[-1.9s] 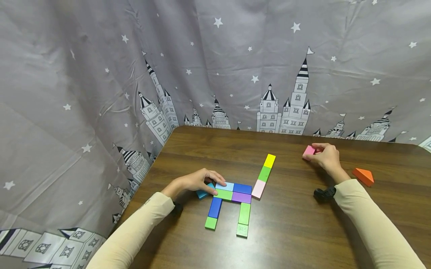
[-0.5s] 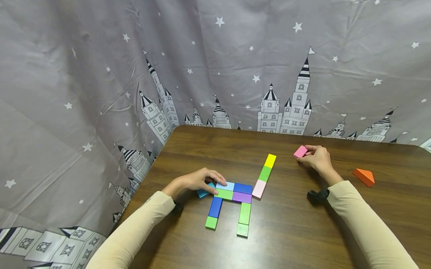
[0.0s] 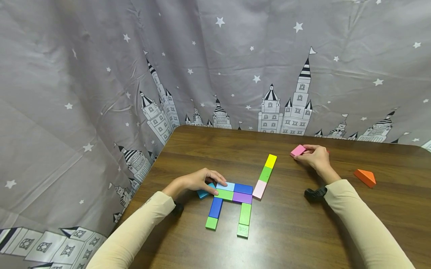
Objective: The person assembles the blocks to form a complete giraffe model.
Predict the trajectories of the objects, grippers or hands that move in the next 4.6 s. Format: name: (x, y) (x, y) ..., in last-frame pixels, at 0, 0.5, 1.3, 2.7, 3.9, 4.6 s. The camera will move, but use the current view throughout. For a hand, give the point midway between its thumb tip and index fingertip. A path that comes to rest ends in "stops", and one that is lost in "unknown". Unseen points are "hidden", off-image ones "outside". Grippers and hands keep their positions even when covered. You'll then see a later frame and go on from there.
pink rectangular block: (298, 152) (289, 149) (281, 148) (277, 149) stops
right hand: (290, 152) (281, 150) (273, 149) (269, 149) (269, 149) (279, 142)

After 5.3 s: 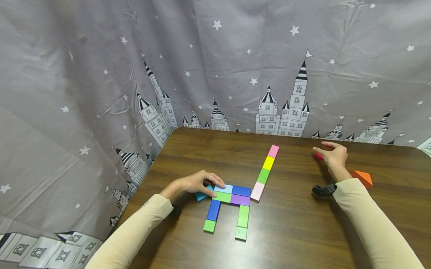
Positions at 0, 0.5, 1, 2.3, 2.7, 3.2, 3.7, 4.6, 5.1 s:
small red square block: (319, 156) (321, 154) (320, 154) (311, 148) (298, 143) (285, 142) (281, 142) stops
right hand: (309, 145) (309, 152) (310, 155) (300, 148) (289, 144) (276, 142) (272, 143) stops

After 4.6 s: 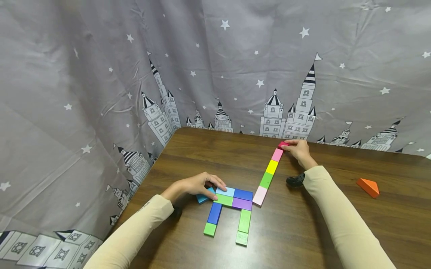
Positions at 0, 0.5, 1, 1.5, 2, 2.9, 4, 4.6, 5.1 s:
right hand: (275, 144) (274, 144) (274, 145) (273, 146) (273, 146) (291, 140) (354, 166) (360, 179) (360, 183)

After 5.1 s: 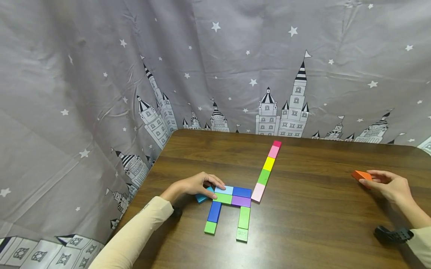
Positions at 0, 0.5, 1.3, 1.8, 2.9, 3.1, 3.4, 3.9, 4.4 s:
orange triangular block: (362, 176) (362, 176) (357, 167) (343, 162) (315, 152) (310, 151) (302, 148) (293, 147) (289, 147)
right hand: (354, 176) (353, 177) (346, 167) (333, 162) (308, 151) (303, 150) (295, 148) (285, 146) (281, 146)

